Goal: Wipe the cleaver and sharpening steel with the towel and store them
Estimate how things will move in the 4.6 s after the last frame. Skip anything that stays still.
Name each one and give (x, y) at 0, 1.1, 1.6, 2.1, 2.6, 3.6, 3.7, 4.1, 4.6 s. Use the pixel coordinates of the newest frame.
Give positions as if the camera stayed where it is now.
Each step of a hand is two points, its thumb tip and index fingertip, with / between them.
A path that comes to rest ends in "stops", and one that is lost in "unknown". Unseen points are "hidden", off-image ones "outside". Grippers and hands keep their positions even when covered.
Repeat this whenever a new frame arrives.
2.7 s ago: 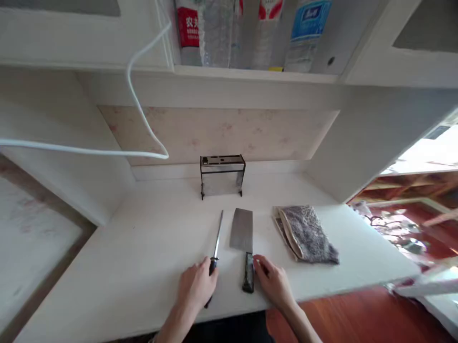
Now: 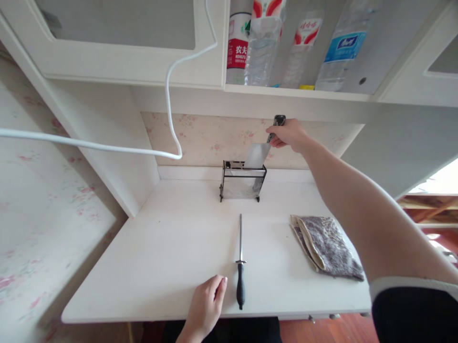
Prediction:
cleaver with dark handle: (261, 151) (259, 162) stops
sharpening steel with black handle: (240, 261) (240, 261) (241, 262) (247, 242) (241, 148) (241, 130) (241, 130) (245, 132) (251, 143)
left hand: (224, 280)/(223, 296) (226, 283)/(226, 294) (241, 290)/(248, 288) (251, 251)/(252, 255) (251, 137)/(242, 135) (242, 120)/(239, 117) (243, 121)/(240, 118) (248, 124)/(243, 121) (256, 138)/(252, 135)
right hand: (266, 132)/(270, 136) (259, 166)/(265, 161) (278, 237)/(274, 232) (279, 234)/(275, 232) (274, 234)/(271, 226) stops

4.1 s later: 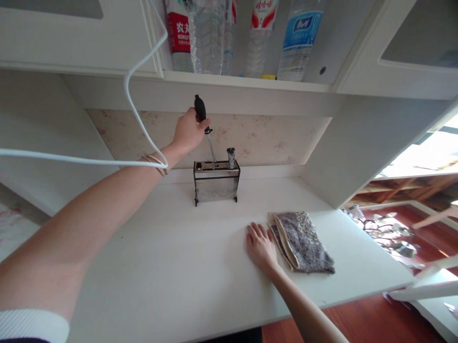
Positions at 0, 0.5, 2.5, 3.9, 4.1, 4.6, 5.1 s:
sharpening steel with black handle: (208, 131) (219, 142) (283, 160) stops
black-framed knife rack: (216, 182) (216, 182) (249, 181) (276, 180) stops
left hand: (208, 121)/(204, 117) (223, 136)/(219, 133) (232, 168)/(235, 172) (231, 233)/(230, 236) (228, 232)/(227, 236) (225, 235)/(226, 239) (208, 247)/(210, 251)
right hand: (250, 236)/(248, 227) (251, 235)/(248, 227) (250, 234)/(248, 226) (248, 235)/(248, 227) (247, 236)/(249, 227) (246, 236)/(248, 227) (211, 235)/(211, 226)

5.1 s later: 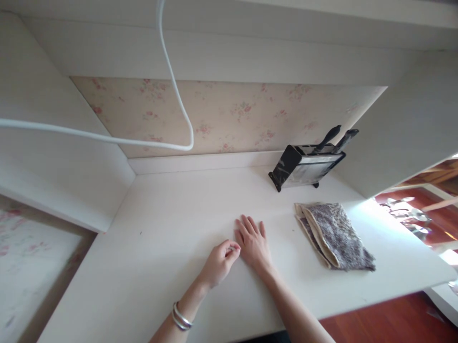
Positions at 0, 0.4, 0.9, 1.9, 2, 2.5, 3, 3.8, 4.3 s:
left hand: (240, 248)/(241, 251) (237, 249)/(239, 252) (234, 243)/(235, 245) (239, 246)/(240, 248) (240, 250)/(241, 250) (242, 253)/(243, 253) (243, 257)/(244, 257) (235, 250)/(234, 250) (231, 248)/(231, 247)

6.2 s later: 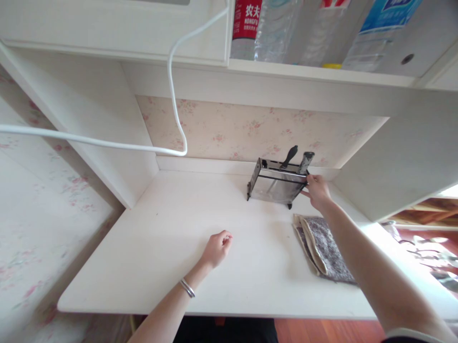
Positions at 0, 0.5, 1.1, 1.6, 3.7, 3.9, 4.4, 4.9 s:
cleaver with dark handle: (304, 165) (304, 165) (304, 165) (304, 165) (304, 165) (261, 163) (262, 154) (240, 168)
sharpening steel with black handle: (287, 161) (287, 161) (245, 158) (246, 142) (144, 248) (142, 246) stops
left hand: (232, 239)/(234, 242) (234, 238)/(235, 240) (247, 161)/(242, 156) (255, 135)/(252, 132) (144, 275)/(148, 258) (143, 273)/(146, 254) (147, 274)/(147, 256) (141, 271)/(143, 252)

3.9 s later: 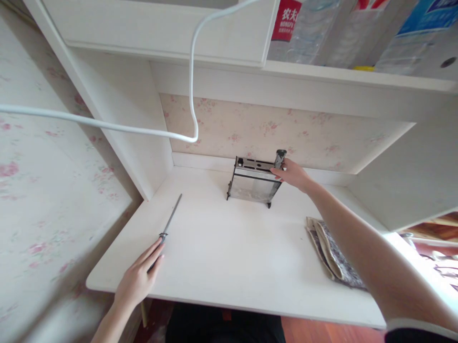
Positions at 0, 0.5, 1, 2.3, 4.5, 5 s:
cleaver with dark handle: (278, 163) (280, 154) (265, 166) (185, 227) stops
left hand: (162, 260)/(165, 243) (166, 262)/(166, 245) (161, 258)/(163, 241) (156, 255)/(158, 245) stops
right hand: (271, 170)/(275, 165) (285, 142)/(287, 142) (272, 171)/(268, 158) (188, 253)/(182, 251) (244, 180)/(246, 175) (345, 252)/(348, 239)

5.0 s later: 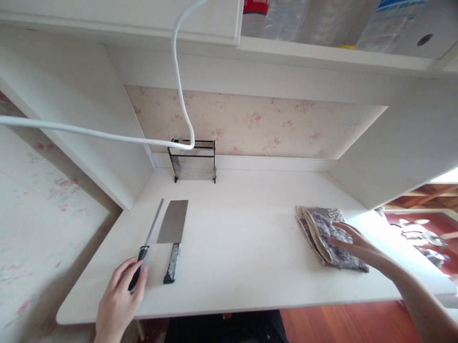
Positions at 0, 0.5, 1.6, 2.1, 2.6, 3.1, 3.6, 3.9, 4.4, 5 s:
folded gray patterned towel: (329, 237) (303, 228) (216, 237) (215, 232) (215, 232) (209, 226) (208, 225) (210, 224) (206, 226) (201, 226)
left hand: (145, 271)/(143, 261) (210, 267)/(211, 258) (208, 253)/(205, 242) (198, 236)/(198, 236) (199, 236)/(205, 230) (220, 220)/(215, 206) (219, 221)/(217, 210) (212, 250)/(215, 241) (177, 269)/(179, 248) (172, 267)/(175, 250)
right hand: (334, 238)/(335, 225) (310, 228)/(312, 228) (231, 242)/(232, 226) (225, 249)/(228, 230) (225, 252)/(226, 234) (225, 249)/(222, 237) (240, 253)/(236, 254) (242, 249)/(245, 261) (218, 252)/(215, 235) (216, 253)/(212, 237)

